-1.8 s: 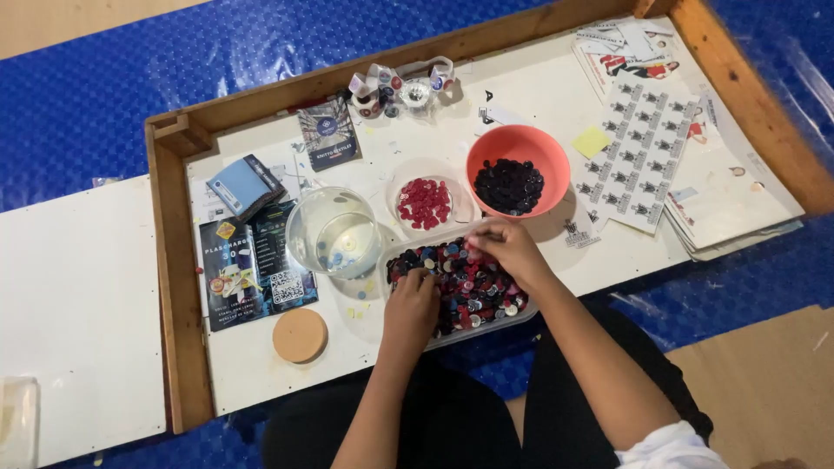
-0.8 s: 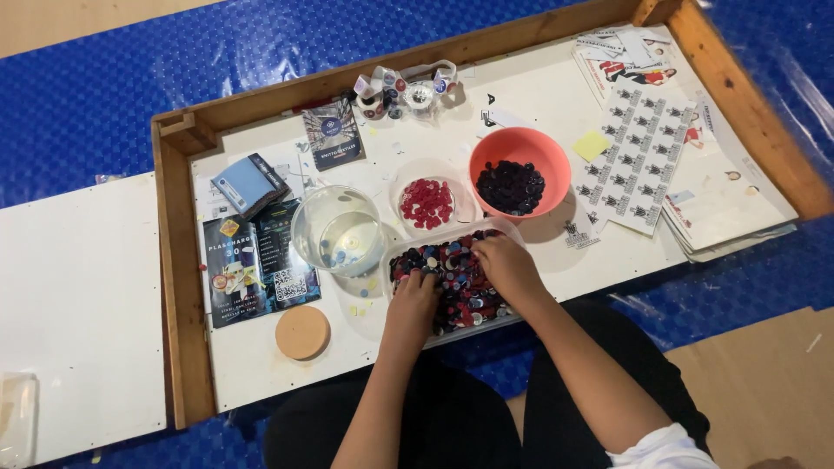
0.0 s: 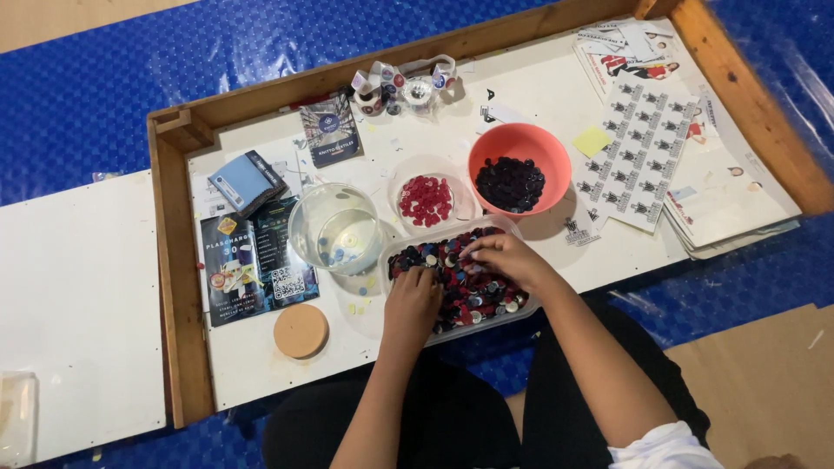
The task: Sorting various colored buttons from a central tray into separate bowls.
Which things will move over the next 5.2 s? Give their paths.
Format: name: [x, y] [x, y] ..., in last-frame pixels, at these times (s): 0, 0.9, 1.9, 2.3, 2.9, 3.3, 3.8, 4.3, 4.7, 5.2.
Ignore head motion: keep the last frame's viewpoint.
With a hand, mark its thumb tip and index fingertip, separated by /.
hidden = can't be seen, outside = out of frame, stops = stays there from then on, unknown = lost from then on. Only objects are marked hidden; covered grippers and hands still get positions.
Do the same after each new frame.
small black button: [464, 255] [454, 269] [463, 267] hidden hidden hidden hidden hidden hidden hidden
small red button: hidden hidden hidden hidden hidden hidden hidden hidden [452, 266] [445, 232]
left hand: [438, 287]/[433, 277] [445, 288]/[449, 274] [440, 279]/[441, 275] [439, 286]/[440, 278] [451, 309]/[432, 286] [454, 308]/[455, 293] [459, 309]/[444, 294] [445, 300]/[439, 295] [444, 294]/[439, 289] [444, 293]/[436, 286]
right hand: [472, 256]/[463, 252] [456, 269]/[448, 269] [465, 274]/[464, 267] [497, 212]/[493, 206] [483, 298]/[472, 284] [457, 275]/[450, 259] [475, 267]/[470, 260] [459, 287]/[456, 280] [457, 267]/[450, 261] [448, 232]/[442, 227]

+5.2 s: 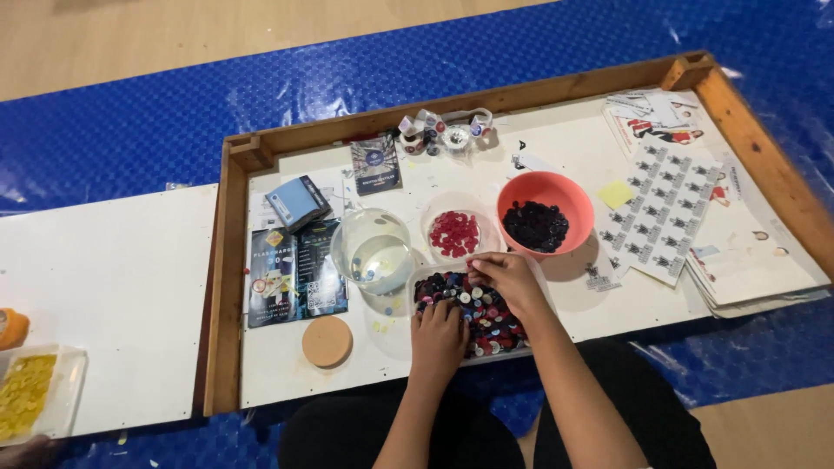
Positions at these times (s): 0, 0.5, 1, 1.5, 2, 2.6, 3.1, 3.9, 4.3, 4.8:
small red button: [470, 263] [469, 225] hidden hidden hidden hidden hidden hidden hidden hidden
left hand: [465, 320]/[458, 313] [466, 319]/[460, 311] [459, 319]/[457, 312] [455, 318]/[451, 311] [438, 317]/[438, 315] [442, 326]/[440, 320] [440, 326]/[439, 318] [448, 322]/[438, 303] [451, 321]/[446, 322] [447, 317]/[443, 312]
right hand: [473, 263]/[468, 259] [465, 240]/[462, 222] [488, 297]/[484, 294] [482, 293]/[477, 280] [481, 306]/[480, 289] [461, 318]/[461, 300] [453, 314]/[448, 305] [513, 253]/[528, 233] [440, 303]/[432, 289] [490, 290]/[484, 286]

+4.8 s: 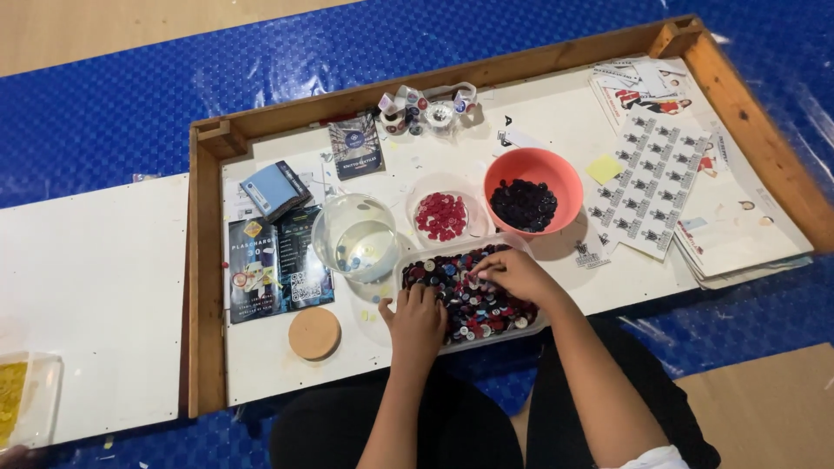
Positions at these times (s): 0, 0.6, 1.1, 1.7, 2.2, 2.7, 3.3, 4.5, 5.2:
small red button: hidden hidden hidden hidden hidden [467, 275] [465, 241] hidden hidden
left hand: [437, 303]/[432, 298] [439, 300]/[434, 297] [436, 302]/[433, 296] [407, 306]/[412, 286] [414, 305]/[422, 302] [428, 305]/[437, 305] [441, 309]/[451, 307] [427, 298]/[425, 282] [420, 301]/[424, 287]
right hand: [480, 274]/[474, 270] [478, 264]/[469, 259] [542, 219]/[535, 200] [448, 304]/[441, 291] [446, 309]/[445, 288] [468, 278]/[467, 276] [469, 245]/[465, 238] [450, 309]/[446, 296] [464, 292]/[469, 286]

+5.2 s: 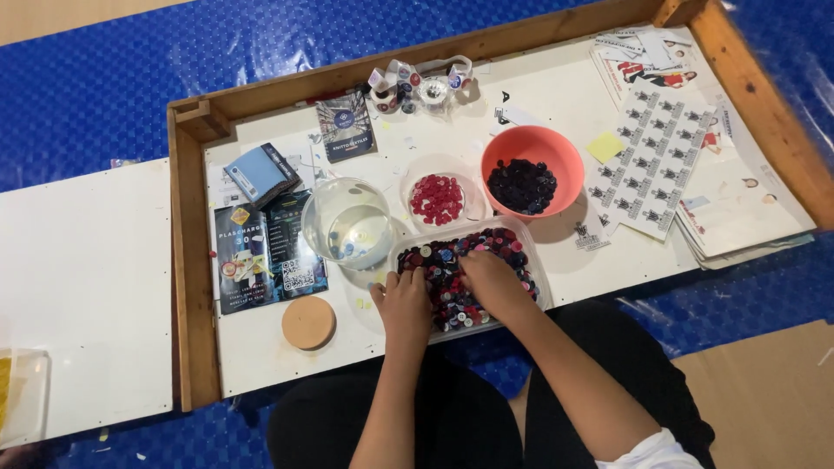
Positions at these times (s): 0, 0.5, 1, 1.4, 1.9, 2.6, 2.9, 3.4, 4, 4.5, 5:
small black button: hidden [457, 282] [458, 264] [449, 274] hidden hidden hidden hidden hidden hidden hidden
small red button: hidden hidden hidden hidden hidden hidden [456, 273] [453, 265] [453, 192] hidden hidden
left hand: [416, 289]/[419, 274] [428, 284]/[431, 271] [431, 281]/[432, 271] [441, 280]/[437, 262] [431, 291]/[428, 280] [419, 298]/[425, 290] [424, 297]/[425, 291] [425, 300]/[425, 288] [445, 303]/[433, 295] [440, 301]/[449, 295] [418, 296]/[423, 289]
right hand: [461, 278]/[466, 271] [459, 285]/[456, 279] [464, 267]/[458, 259] [454, 278]/[451, 269] [530, 209]/[524, 190] [455, 290]/[447, 284] [459, 280]/[456, 269] [459, 266]/[450, 260] [463, 203]/[446, 192] [468, 309]/[455, 296] [430, 328]/[430, 299]

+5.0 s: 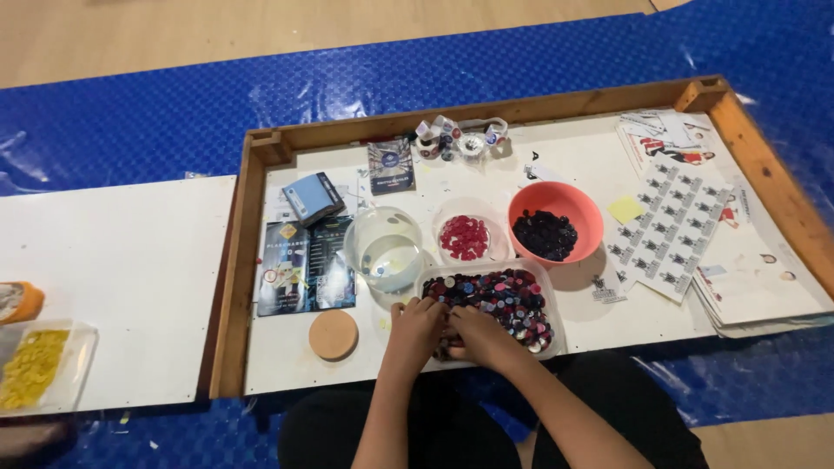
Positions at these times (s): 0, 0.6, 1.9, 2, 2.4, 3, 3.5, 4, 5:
left hand: [439, 320]/[444, 314] [432, 313]/[439, 308] [449, 316]/[453, 315] [450, 315]/[454, 317] [449, 316]/[456, 319] [452, 315]/[455, 319] [393, 312]/[397, 316] [390, 312]/[390, 308] [442, 294]/[441, 278]
right hand: [446, 354]/[449, 327] [444, 335]/[445, 327] [480, 290]/[477, 284] [482, 285]/[480, 281] [499, 273]/[493, 250] [496, 331]/[498, 326] [470, 309]/[473, 302] [497, 278]/[494, 280] [453, 304]/[461, 307]

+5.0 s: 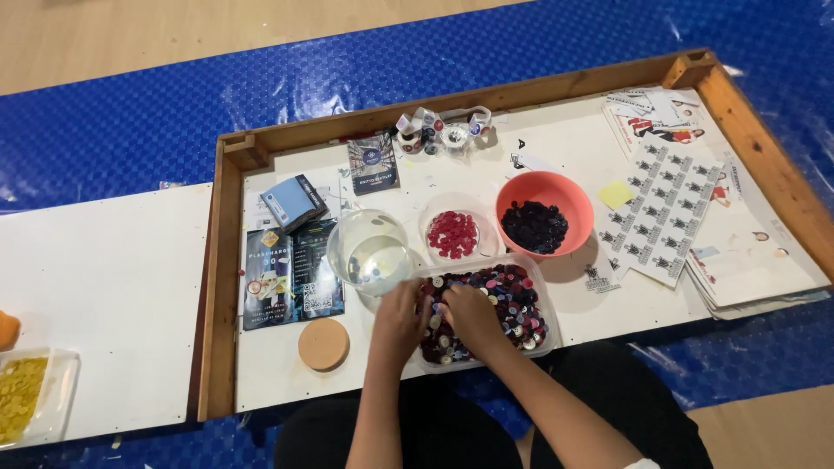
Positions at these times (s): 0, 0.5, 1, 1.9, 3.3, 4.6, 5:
left hand: [429, 298]/[427, 282] [435, 298]/[427, 278] [430, 306]/[429, 306] [452, 309]/[451, 306] [423, 296]/[425, 293] [425, 315]/[430, 311] [425, 315]/[432, 310]
right hand: [442, 306]/[450, 308] [448, 314]/[448, 310] [481, 341]/[485, 325] [474, 337]/[475, 311] [461, 332]/[460, 325] [463, 335]/[462, 324] [455, 312]/[456, 307]

